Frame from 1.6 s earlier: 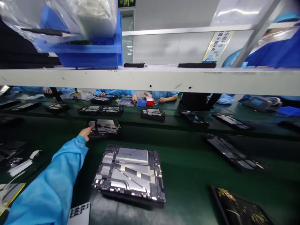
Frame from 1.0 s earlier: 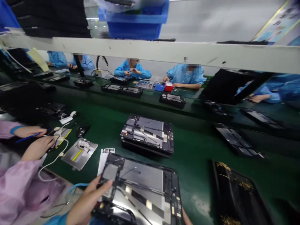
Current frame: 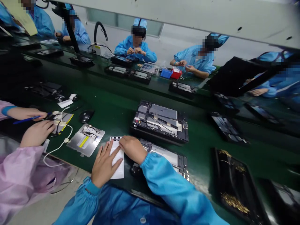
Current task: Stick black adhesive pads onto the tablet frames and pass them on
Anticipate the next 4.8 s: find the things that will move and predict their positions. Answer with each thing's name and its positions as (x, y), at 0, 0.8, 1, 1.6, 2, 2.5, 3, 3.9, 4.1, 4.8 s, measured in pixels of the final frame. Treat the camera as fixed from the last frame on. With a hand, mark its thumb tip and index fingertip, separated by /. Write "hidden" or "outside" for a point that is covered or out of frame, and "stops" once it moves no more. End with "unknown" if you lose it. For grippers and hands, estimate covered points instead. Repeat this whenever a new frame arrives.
left hand: (120, 159)/(120, 146) (123, 163)/(124, 153) (143, 178)/(146, 174) (149, 176)/(151, 174) (149, 172)/(151, 173) (152, 172)/(152, 175) (152, 174)/(152, 175) stops
right hand: (121, 145)/(122, 146) (173, 183)/(171, 184) (169, 192)/(165, 189) (157, 181)/(155, 180) (156, 179)/(153, 179) (158, 180)/(156, 180) (157, 180)/(155, 179) (156, 180)/(154, 177) (162, 183)/(159, 179) (159, 181)/(157, 180)

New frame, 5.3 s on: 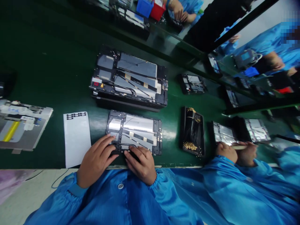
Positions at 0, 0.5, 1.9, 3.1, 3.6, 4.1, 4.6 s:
left hand: (116, 155)/(117, 149) (81, 138)/(70, 127) (107, 158)/(110, 152) (147, 154)/(150, 154) (148, 153)/(150, 152) (149, 152)/(150, 153) (128, 152)/(126, 137)
right hand: (130, 160)/(126, 153) (83, 136)/(85, 136) (166, 160)/(165, 161) (156, 156)/(154, 154) (156, 155)/(154, 154) (156, 155)/(152, 153) (150, 160)/(150, 152)

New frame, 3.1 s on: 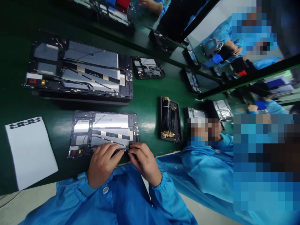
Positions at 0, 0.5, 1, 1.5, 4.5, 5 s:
open tablet frame: (104, 133) (104, 133) (104, 133) (106, 132) (78, 67) (78, 67)
open tablet frame: (148, 67) (148, 67) (148, 67) (148, 67) (106, 172) (89, 146)
left hand: (120, 153)/(123, 153) (121, 152)/(124, 151) (122, 151)/(123, 152) (96, 157)/(89, 141) (65, 184)/(69, 154) (50, 121)/(46, 112)
right hand: (130, 154)/(127, 153) (129, 153)/(127, 152) (130, 153)/(126, 151) (125, 159)/(123, 151) (136, 155)/(135, 148) (124, 120)/(128, 120)

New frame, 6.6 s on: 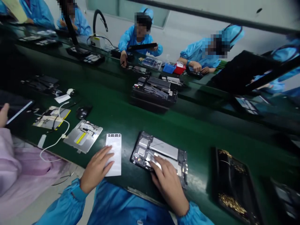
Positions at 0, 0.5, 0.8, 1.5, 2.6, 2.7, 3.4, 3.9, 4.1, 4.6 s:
left hand: (113, 163)/(115, 156) (116, 161)/(118, 154) (117, 161)/(118, 154) (145, 171)/(145, 156) (154, 168)/(157, 167) (154, 168)/(157, 168) (157, 166)/(158, 167) (149, 169)/(152, 164) (130, 158)/(130, 148) (127, 156)/(125, 144)
right hand: (156, 172)/(150, 163) (117, 144)/(118, 144) (114, 140)/(114, 140) (168, 173)/(164, 173) (159, 168)/(158, 168) (160, 168)/(158, 168) (163, 170)/(160, 168) (158, 179)/(157, 168) (149, 163)/(148, 158) (126, 140)/(126, 140)

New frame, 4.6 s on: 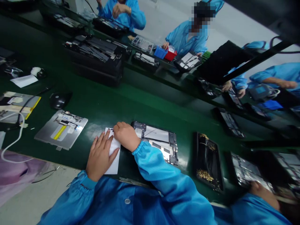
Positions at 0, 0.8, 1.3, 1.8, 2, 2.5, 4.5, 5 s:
open tablet frame: (231, 122) (231, 122) (231, 122) (231, 122) (231, 122) (231, 122) (176, 99) (176, 90)
left hand: (118, 148)/(114, 136) (149, 176)/(155, 173) (167, 159)/(167, 160) (170, 159)/(169, 161) stops
right hand: (116, 131)/(115, 131) (179, 166)/(176, 166) (172, 161)/(169, 161) (177, 163)/(175, 162) (177, 163)/(175, 161) (175, 162)/(172, 161) (191, 105)/(192, 107) (191, 96)/(189, 98)

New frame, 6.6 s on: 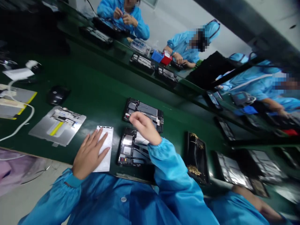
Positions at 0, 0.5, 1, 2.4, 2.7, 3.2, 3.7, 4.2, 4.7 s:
left hand: (109, 148)/(109, 133) (127, 168)/(130, 165) (136, 165)/(135, 165) (135, 166)/(136, 163) (112, 152)/(113, 145) (108, 150)/(109, 135) (108, 149)/(109, 135) (107, 147)/(108, 132) (158, 166)/(157, 167)
right hand: (129, 122)/(127, 124) (146, 171)/(144, 170) (142, 166)/(140, 166) (143, 173)/(142, 164) (141, 173)/(139, 165) (113, 130)/(114, 131) (112, 129)/(112, 129) (166, 150)/(166, 154) (163, 168)/(160, 167)

